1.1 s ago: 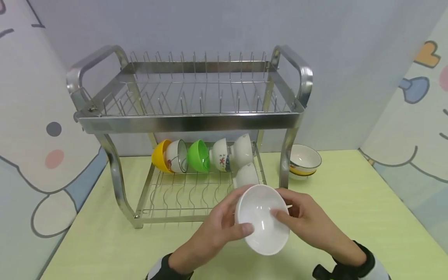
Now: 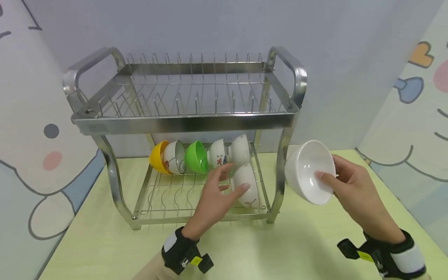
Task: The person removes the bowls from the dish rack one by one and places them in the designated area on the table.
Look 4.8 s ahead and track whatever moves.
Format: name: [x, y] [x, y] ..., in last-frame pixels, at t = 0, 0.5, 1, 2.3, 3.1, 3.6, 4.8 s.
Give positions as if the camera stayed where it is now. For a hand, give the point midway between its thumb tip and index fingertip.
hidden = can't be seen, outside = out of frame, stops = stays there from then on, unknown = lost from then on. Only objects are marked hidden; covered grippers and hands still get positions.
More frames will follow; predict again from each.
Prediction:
plain white bowl: [311, 172] [319, 146] [313, 141] [302, 155] stops
large white bowl with thin black rim: [246, 185] [246, 185] [246, 181] [247, 182] [245, 181] [247, 180] [254, 178]
left hand: [236, 173] [243, 176] [249, 175] stops
right hand: [308, 165] [317, 147] [314, 146] [307, 160] [307, 153] [314, 150] [298, 162]

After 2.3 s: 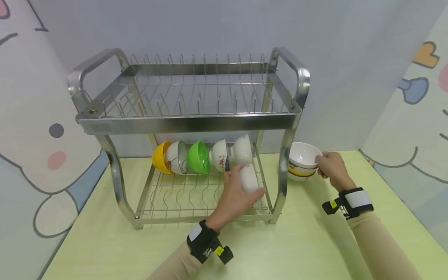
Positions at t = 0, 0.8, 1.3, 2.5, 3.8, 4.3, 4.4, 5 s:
large white bowl with thin black rim: [249, 182] [247, 181] [249, 180] [254, 179] [264, 210] [270, 223] [271, 224] [276, 228]
left hand: [250, 176] [248, 174] [250, 173] [249, 175] [247, 192] [251, 206] [252, 207] [253, 213]
right hand: [310, 160] [310, 154] [316, 151] [300, 163] [271, 199] [263, 204] [263, 206] [267, 213]

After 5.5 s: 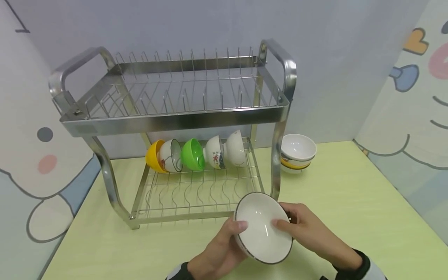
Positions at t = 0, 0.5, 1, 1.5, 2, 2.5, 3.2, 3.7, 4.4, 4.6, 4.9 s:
large white bowl with thin black rim: [263, 228] [264, 227] [279, 215] [298, 197] [309, 182] [313, 152] [304, 141] [302, 142] stops
left hand: [247, 210] [245, 207] [237, 200] [196, 168] [173, 148] [164, 142] [157, 142] [156, 139] [160, 143] stops
right hand: [264, 214] [265, 212] [281, 202] [299, 186] [311, 174] [316, 151] [310, 142] [310, 146] stops

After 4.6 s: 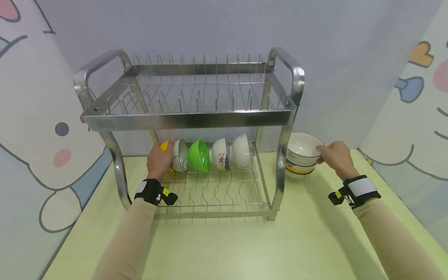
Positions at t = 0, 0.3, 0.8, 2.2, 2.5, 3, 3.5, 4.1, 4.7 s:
yellow plastic bowl: [165, 150] [165, 149] [165, 147] [162, 139] [177, 142] [207, 164] [235, 203] [241, 225] [251, 223]
left hand: [169, 143] [168, 142] [168, 140] [165, 133] [174, 135] [201, 157] [226, 186] [234, 204] [241, 205]
right hand: [313, 153] [313, 152] [313, 151] [326, 139] [317, 137] [289, 162] [251, 190] [246, 212] [255, 212]

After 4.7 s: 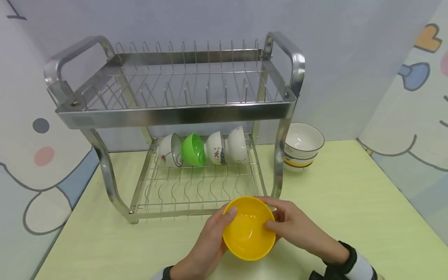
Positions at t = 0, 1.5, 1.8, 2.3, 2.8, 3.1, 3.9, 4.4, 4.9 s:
yellow plastic bowl: [249, 229] [307, 195] [310, 195] [310, 197] [309, 199] stops
left hand: [238, 203] [178, 152] [171, 143] [169, 138] [166, 135] [172, 137] [175, 141] stops
right hand: [253, 209] [307, 185] [311, 187] [313, 192] stops

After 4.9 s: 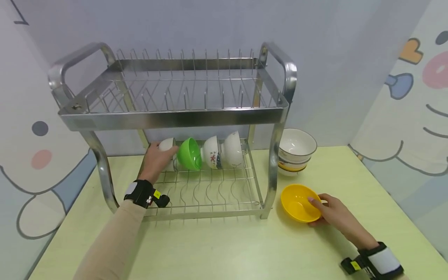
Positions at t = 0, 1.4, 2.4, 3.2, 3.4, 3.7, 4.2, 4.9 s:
white bowl with brown rim and red flower: [167, 151] [161, 140] [198, 171] [246, 220] [252, 229] [254, 233] [252, 235] [264, 228]
left hand: [170, 145] [166, 137] [195, 159] [238, 202] [245, 211] [246, 211] [244, 211] [244, 205]
right hand: [303, 196] [321, 186] [306, 185] [262, 208] [257, 209] [255, 214] [255, 219] [266, 213]

